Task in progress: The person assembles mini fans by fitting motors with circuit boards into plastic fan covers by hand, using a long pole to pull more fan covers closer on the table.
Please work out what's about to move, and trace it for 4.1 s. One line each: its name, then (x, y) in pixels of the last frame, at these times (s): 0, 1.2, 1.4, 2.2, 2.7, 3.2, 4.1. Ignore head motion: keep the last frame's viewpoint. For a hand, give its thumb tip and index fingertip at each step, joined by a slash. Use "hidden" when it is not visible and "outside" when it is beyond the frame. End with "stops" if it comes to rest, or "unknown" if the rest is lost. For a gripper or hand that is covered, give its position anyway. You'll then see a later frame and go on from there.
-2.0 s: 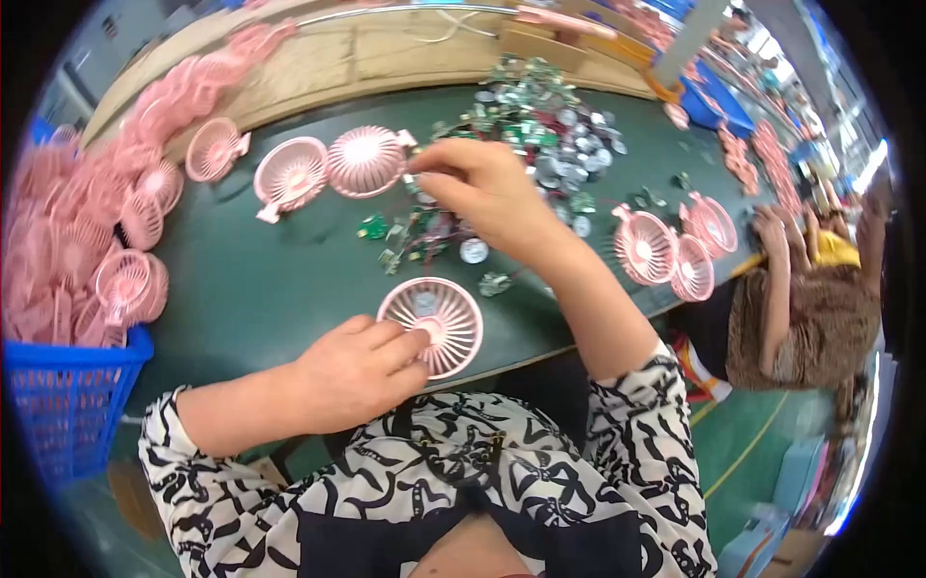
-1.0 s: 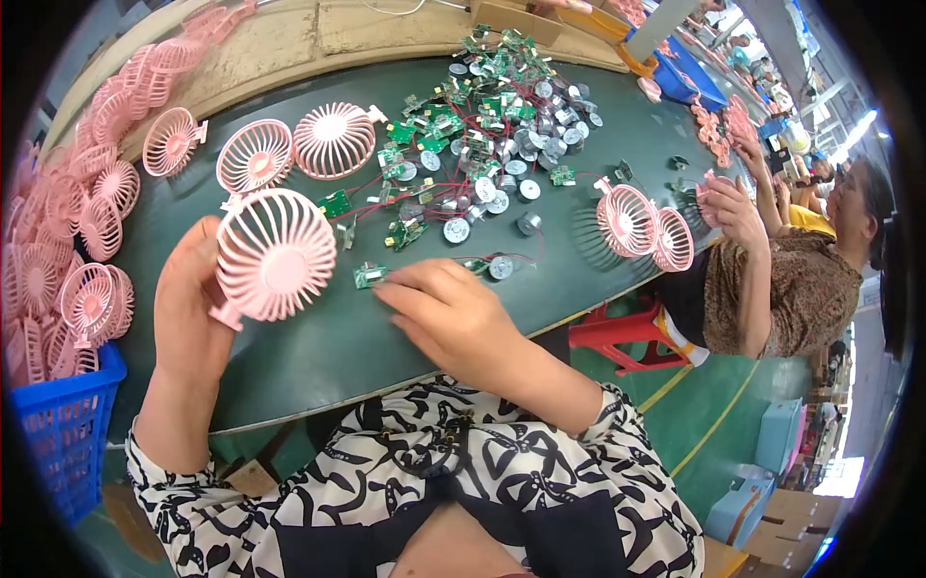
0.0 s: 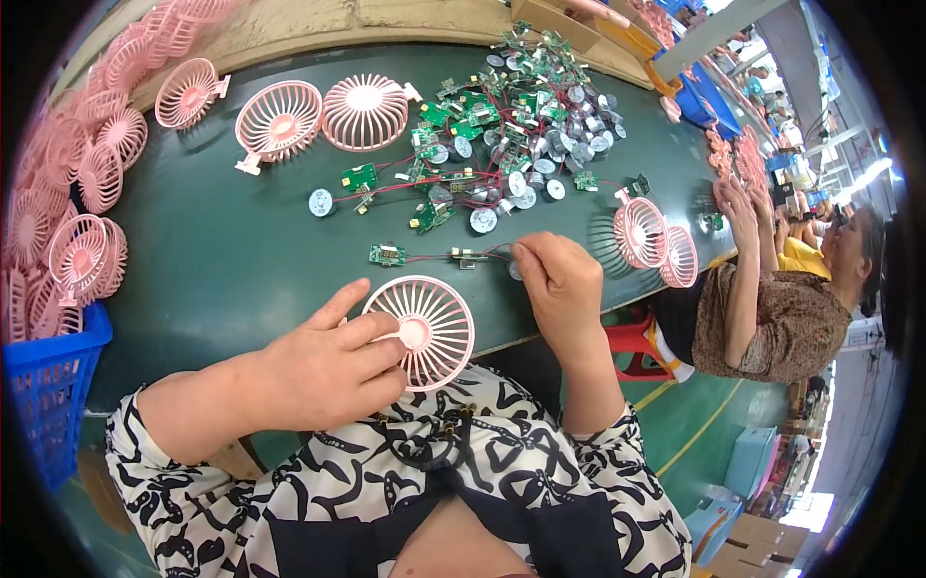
pink fan cover: (418, 332) (422, 319) (422, 319) (422, 319) (422, 319) (422, 319) (441, 319)
motor with wired circuit board: (518, 267) (534, 264) (526, 261) (548, 256) (559, 254) (528, 255) (460, 323)
left hand: (374, 387)/(379, 377) (464, 262)/(466, 236) (458, 253)/(445, 238) (341, 217)/(343, 209) (346, 197)/(405, 160) (326, 210)/(360, 163) (377, 343)/(395, 322)
right hand: (511, 255)/(518, 251) (515, 259)/(526, 250) (510, 258)/(521, 249) (526, 227)/(537, 233) (540, 264)/(561, 231) (516, 279)/(528, 239) (471, 343)/(457, 306)

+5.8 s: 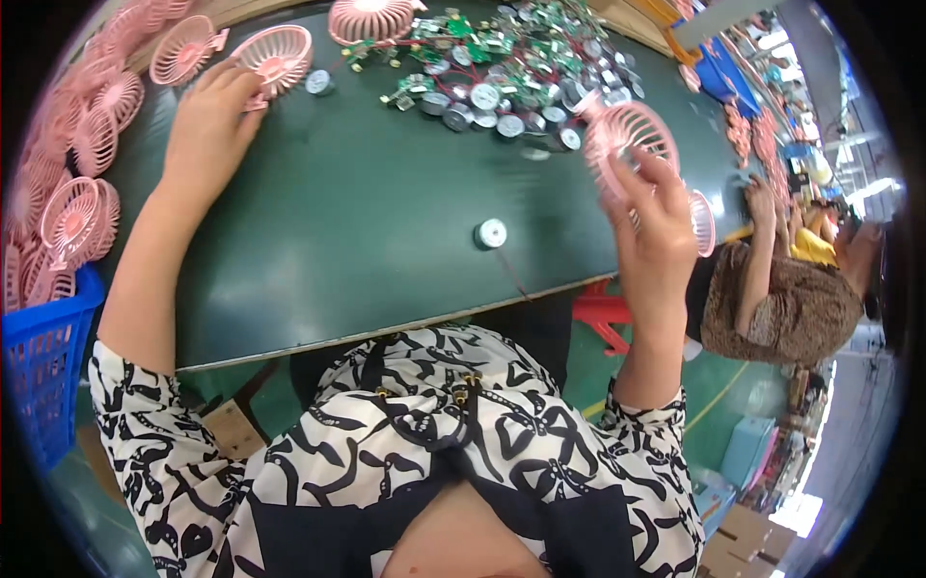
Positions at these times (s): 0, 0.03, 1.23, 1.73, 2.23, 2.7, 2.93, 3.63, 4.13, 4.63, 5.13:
pink fan cover: (631, 150) (653, 152) (667, 187) stops
pink fan cover: (272, 61) (273, 62) (299, 71) (441, 374) (366, 208) (416, 296) (423, 329) (409, 227) (414, 218) (411, 213) (400, 240)
motor with wired circuit board: (628, 159) (650, 159) hidden hidden hidden hidden hidden hidden hidden hidden hidden
motor with wired circuit board: (492, 233) (492, 233) (554, 68) (534, 202) (552, 189) (551, 194) (506, 127) (410, 248) (429, 223) (424, 220) (398, 245)
left hand: (252, 111)/(253, 83) (247, 110)/(250, 83) (259, 93)/(260, 83) (362, 365)/(394, 328) (294, 236)/(304, 226) (336, 304)/(364, 287) (334, 325)/(352, 315) (347, 255)/(360, 232) unknown
right hand: (606, 209)/(605, 170) (628, 199)/(633, 163) (515, 74)/(556, 74) (509, 213)/(530, 188) (525, 194)/(555, 188) (525, 198)/(555, 191) (478, 143)/(503, 127) (419, 269)/(407, 235) (429, 243)/(427, 213) (438, 289)/(414, 218) (441, 292)/(411, 241)

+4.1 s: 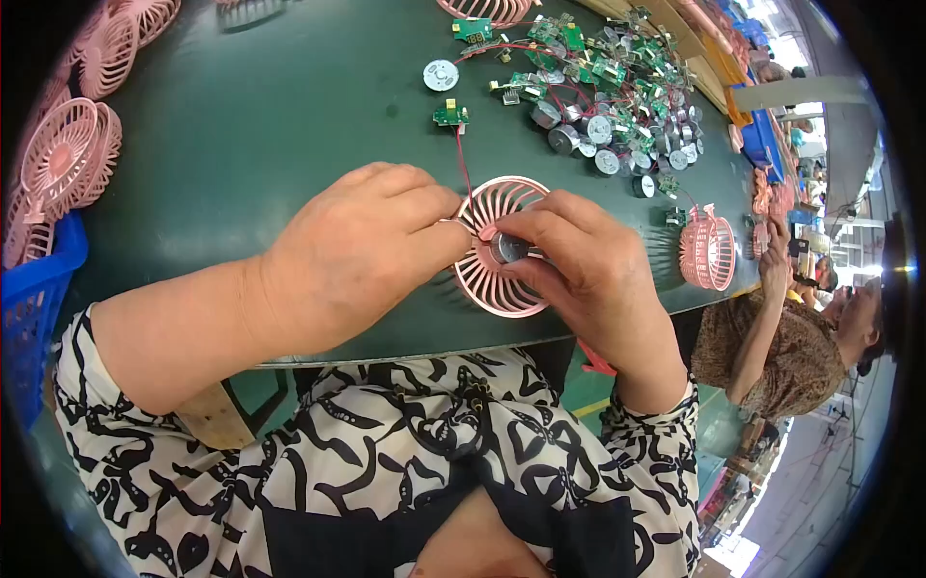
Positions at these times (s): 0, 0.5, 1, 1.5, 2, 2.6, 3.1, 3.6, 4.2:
pink fan cover: (509, 246) (525, 234) (517, 248) (482, 236) (573, 283) (763, 271) (788, 244) stops
pink fan cover: (485, 7) (485, 7) (479, 3) outside (544, 168) (521, 74) (453, 204) (483, 238) (487, 323)
motor with wired circuit board: (509, 246) (504, 241) (456, 254) (450, 240) (518, 286) (712, 254) hidden hidden hidden
right hand: (503, 267)/(511, 235) (500, 316)/(498, 239) (487, 310)/(476, 255) (466, 307)/(456, 247) (522, 333)/(518, 302) (694, 270)/(707, 250) (675, 212)/(695, 187) (495, 18)/outside outside

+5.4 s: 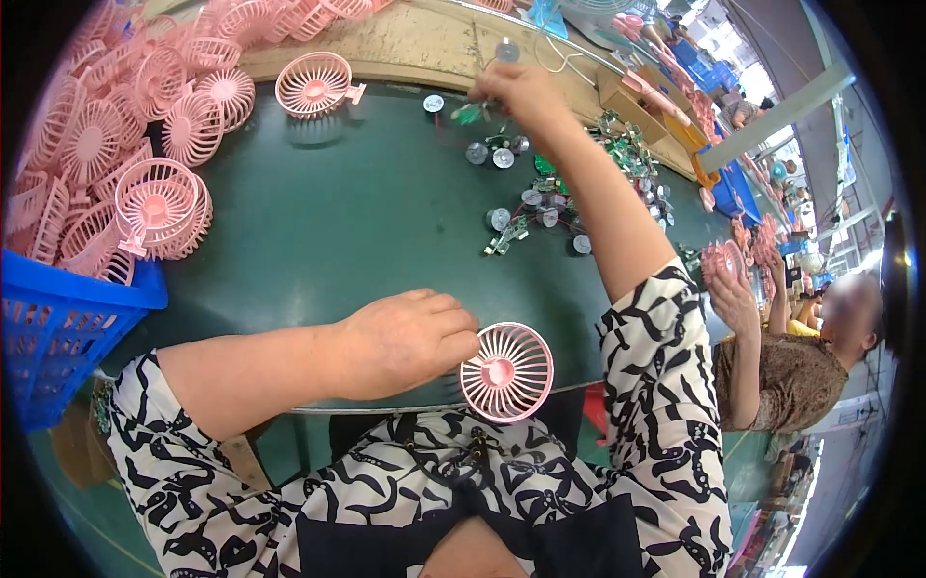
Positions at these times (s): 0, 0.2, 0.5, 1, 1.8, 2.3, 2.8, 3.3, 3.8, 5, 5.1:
pink fan cover: (506, 371) (509, 371) (503, 369) (503, 374) (498, 365) (501, 350) (495, 354) (500, 349) (501, 347) (671, 292) (671, 292)
pink fan cover: (314, 84) (314, 84) (314, 84) (314, 84) (314, 84) (314, 84) (314, 84) (314, 84) (303, 84) (470, 318) (485, 329)
motor with wired circuit board: (506, 52) (497, 53) (537, 19) (573, 248) (533, 320) (563, 328) (497, 356) (494, 348) (486, 345) hidden hidden
left hand: (444, 366)/(452, 352) (446, 365)/(455, 351) (445, 365)/(453, 351) (443, 371)/(452, 356) (419, 368)/(445, 351) (429, 359)/(449, 340) (435, 361)/(453, 344) (435, 358)/(450, 341) (304, 128)/(300, 111) (434, 385)/(459, 363) (435, 382)/(456, 363)
right hand: (475, 69)/(470, 85) (490, 59)/(481, 65) (534, 18)/(518, 20) (597, 255)/(602, 267) (538, 336)/(544, 315) (542, 346)/(557, 320) (491, 368)/(499, 354) (494, 411)/(493, 353) (498, 393)/(491, 352) (565, 182)/(573, 179) (558, 188)/(564, 186)

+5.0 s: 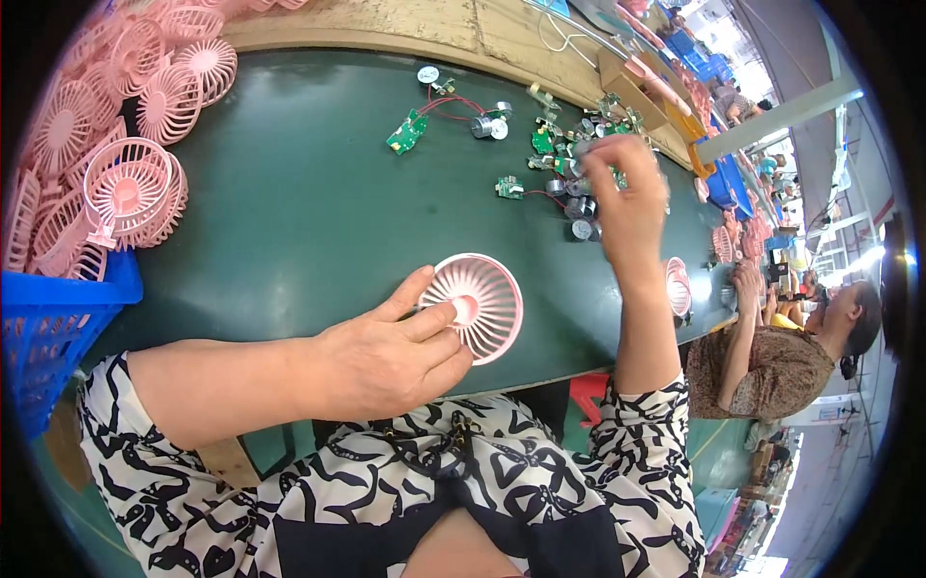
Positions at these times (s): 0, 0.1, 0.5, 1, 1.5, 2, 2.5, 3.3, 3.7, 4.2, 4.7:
pink fan cover: (470, 308) (487, 321) (493, 329) (490, 368) (493, 366) (493, 367) (490, 380) (489, 378) (478, 324) (473, 333) (483, 333)
motor with wired circuit board: hidden hidden hidden hidden (487, 178) (537, 144) (457, 260) (480, 267) (488, 320) (475, 331) (473, 325)
left hand: (428, 376)/(456, 353) (429, 373)/(453, 354) (416, 341)/(443, 323) (417, 366)/(438, 354) (421, 364)/(443, 353) (422, 365)/(445, 351) (420, 382)/(442, 366) (419, 372)/(438, 358) (411, 334)/(432, 316) (410, 338)/(432, 318) (393, 316)/(436, 280)
right hand: (575, 167)/(584, 165) (566, 174)/(574, 171) (557, 167)/(563, 166) (455, 137)/(464, 138) (500, 134)/(507, 134) (537, 143)/(541, 147) (490, 254)/(491, 222) (478, 283)/(483, 255) (482, 334)/(486, 311) (470, 343)/(484, 329) (472, 382)/(463, 335)

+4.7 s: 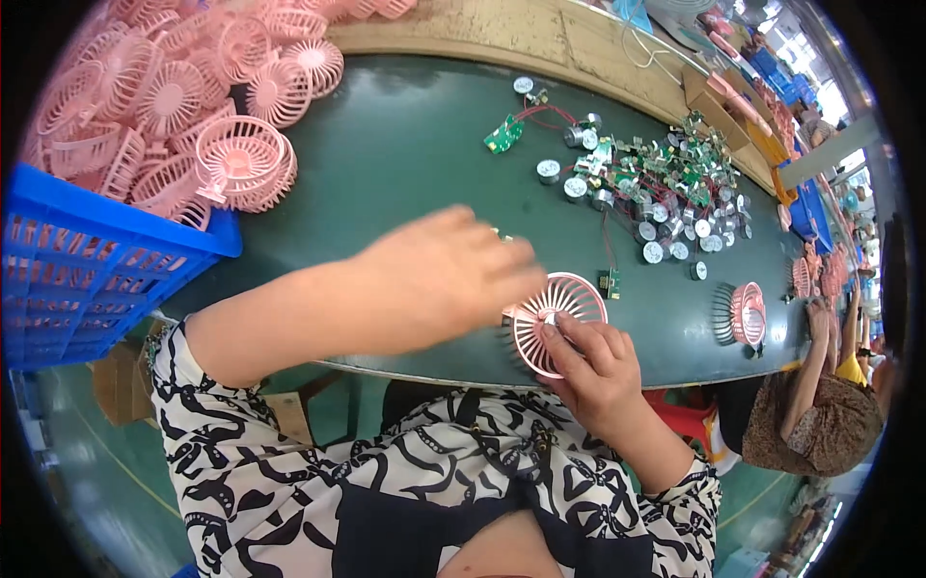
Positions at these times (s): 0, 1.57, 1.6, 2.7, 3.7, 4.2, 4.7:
pink fan cover: (558, 324) (747, 324) stops
pink fan cover: hidden (438, 116) (437, 118) (441, 131) (524, 284) (546, 303) (558, 337)
motor with wired circuit board: hidden hidden hidden (685, 209) (642, 304) (654, 353) (559, 338)
left hand: (478, 300)/(521, 270) (407, 128)/(434, 77) (415, 144)/(442, 86) (381, 138)/(410, 91) (481, 249)/(485, 214) (468, 317)/(503, 297) (485, 338)/(511, 324)
right hand: (543, 379)/(541, 329) (650, 215)/(641, 191) (648, 209)/(636, 186) (719, 196)/(720, 193) (634, 308)/(650, 294) (641, 360)/(656, 345) (556, 354)/(558, 329)

